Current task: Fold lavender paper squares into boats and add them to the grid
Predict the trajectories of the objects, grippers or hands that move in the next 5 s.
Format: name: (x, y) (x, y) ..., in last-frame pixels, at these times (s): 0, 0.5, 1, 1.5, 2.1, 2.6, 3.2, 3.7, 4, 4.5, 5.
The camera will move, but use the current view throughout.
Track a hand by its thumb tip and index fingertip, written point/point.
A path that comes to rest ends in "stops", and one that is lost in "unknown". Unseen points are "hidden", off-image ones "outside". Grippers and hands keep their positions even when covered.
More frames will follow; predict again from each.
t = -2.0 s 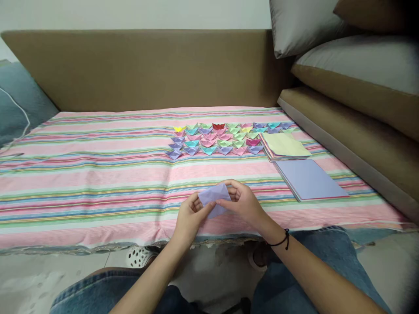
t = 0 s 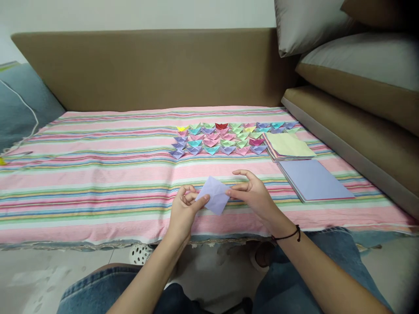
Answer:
folded lavender paper: (214, 195) (221, 201) (222, 206) (219, 201) (220, 200) (221, 196) (218, 204) (220, 214) stops
left hand: (210, 195)/(194, 193) (222, 209)/(221, 196) (222, 216)/(226, 194) (221, 211)/(219, 185) (217, 205)/(218, 190) (216, 212)/(216, 192) (210, 201)/(213, 201) (217, 204)/(213, 205) (217, 206)/(208, 205) (213, 201)/(211, 197) (213, 201)/(211, 197)
right hand: (226, 191)/(233, 175) (231, 185)/(237, 173) (220, 197)/(228, 204) (221, 195)/(229, 206) (224, 196)/(223, 199) (230, 191)/(229, 188) (227, 204)/(226, 198) (222, 204)/(227, 208) (220, 205)/(225, 204) (219, 202)/(226, 202) (218, 203)/(223, 190)

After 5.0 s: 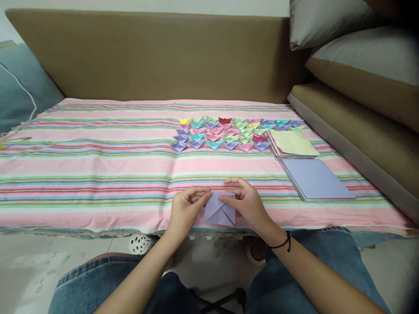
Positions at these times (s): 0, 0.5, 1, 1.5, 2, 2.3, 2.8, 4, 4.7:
folded lavender paper: (220, 209) (219, 209) (218, 212) (218, 208) (216, 207) (215, 212) (218, 222) (219, 201) (221, 205)
left hand: (214, 195)/(212, 191) (214, 195)/(212, 191) (214, 197)/(211, 188) (211, 193)/(204, 184) (209, 191)/(198, 182) (210, 193)/(199, 183) (218, 202)/(208, 186) (217, 196)/(204, 187) (217, 200)/(205, 184)
right hand: (220, 197)/(224, 184) (219, 205)/(219, 190) (218, 208)/(219, 186) (218, 204)/(226, 183) (224, 191)/(226, 180) (226, 195)/(221, 185) (215, 208)/(223, 217) (225, 188)/(225, 197) (222, 192)/(225, 201)

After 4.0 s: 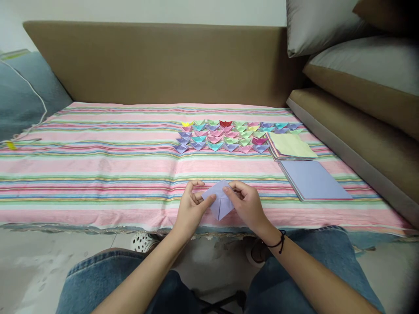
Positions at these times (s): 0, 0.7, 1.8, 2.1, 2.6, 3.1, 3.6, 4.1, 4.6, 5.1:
left hand: (217, 194)/(205, 186) (218, 197)/(206, 183) (209, 189)/(195, 179) (214, 199)/(209, 190) (208, 188)/(209, 194) (214, 190)/(217, 184) (213, 192)/(212, 184) (211, 206)/(211, 192) (214, 200)/(213, 197) (213, 195)/(203, 201)
right hand: (225, 187)/(225, 196) (222, 191)/(225, 200) (226, 189)/(226, 193) (225, 194)/(228, 206) (221, 195)/(223, 198) (215, 202)/(213, 196) (223, 198)/(217, 194) (225, 200)/(221, 187) (226, 192)/(224, 192) (224, 193)/(228, 193)

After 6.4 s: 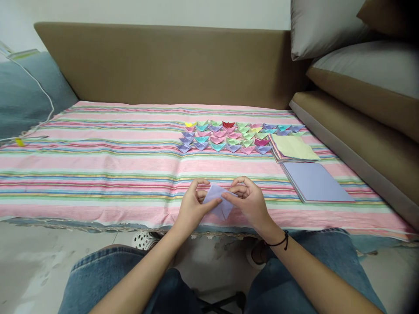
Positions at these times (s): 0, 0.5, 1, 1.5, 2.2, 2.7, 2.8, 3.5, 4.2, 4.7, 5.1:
folded lavender paper: (219, 201) (222, 196) (221, 196) (222, 198) (225, 197) (222, 195) (222, 195) (215, 202) (220, 191) (220, 187) (225, 196)
left hand: (223, 198)/(210, 186) (216, 193)/(204, 184) (215, 192)/(204, 181) (215, 192)/(206, 189) (217, 200)/(223, 195) (216, 197)/(216, 191) (216, 197)/(216, 192) (225, 207)/(228, 189) (212, 196)/(218, 192) (215, 192)/(210, 191) (219, 195)/(213, 195)
right hand: (223, 194)/(233, 188) (229, 187)/(241, 179) (228, 191)/(235, 179) (229, 194)/(227, 192) (227, 195)/(224, 189) (228, 193)/(222, 187) (227, 196)/(222, 188) (226, 191)/(221, 187) (229, 191)/(228, 184) (226, 194)/(226, 187) (224, 194)/(226, 195)

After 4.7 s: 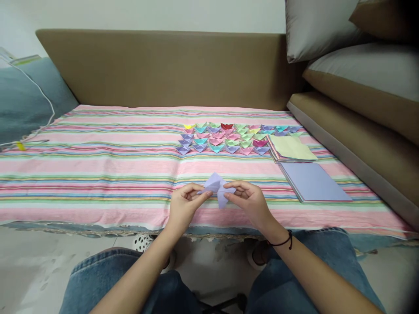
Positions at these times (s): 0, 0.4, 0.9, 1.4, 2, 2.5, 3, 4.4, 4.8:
folded lavender paper: (219, 188) (223, 197) (224, 199) (224, 197) (223, 198) (223, 198) (225, 197) (221, 194) (218, 191)
left hand: (213, 193)/(208, 192) (218, 196)/(211, 196) (219, 196)/(211, 199) (219, 195)/(207, 197) (223, 199)/(207, 186) (223, 199)/(206, 187) (219, 195)/(208, 187) (213, 195)/(216, 190) (217, 194)/(215, 203)
right hand: (224, 195)/(224, 188) (222, 195)/(224, 196) (222, 194)/(224, 194) (223, 193)/(232, 188) (222, 193)/(234, 185) (223, 194)/(234, 186) (224, 192)/(235, 183) (226, 199)/(223, 187) (226, 191)/(226, 195)

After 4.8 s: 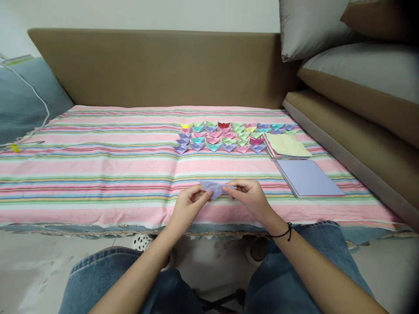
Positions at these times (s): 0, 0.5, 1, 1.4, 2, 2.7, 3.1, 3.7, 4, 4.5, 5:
folded lavender paper: (215, 188) (216, 190) (214, 195) (213, 194) (212, 191) (226, 221) (239, 236) (237, 158) (234, 139) (229, 148) (231, 156)
left hand: (215, 192)/(213, 200) (217, 193)/(214, 200) (221, 198)/(216, 203) (221, 197)/(217, 201) (217, 193)/(214, 196) (230, 232)/(221, 222) (226, 231)/(216, 235) (236, 172)/(238, 158) (231, 145)/(227, 134) (231, 161)/(231, 155) (223, 166)/(229, 156)
right hand: (223, 189)/(223, 193) (223, 188)/(223, 190) (220, 192)/(220, 196) (220, 191)/(219, 195) (222, 189)/(222, 194) (224, 224)/(228, 221) (250, 243)/(238, 226) (244, 160)/(234, 159) (243, 138)/(236, 139) (234, 153)/(230, 153) (230, 159)/(227, 157)

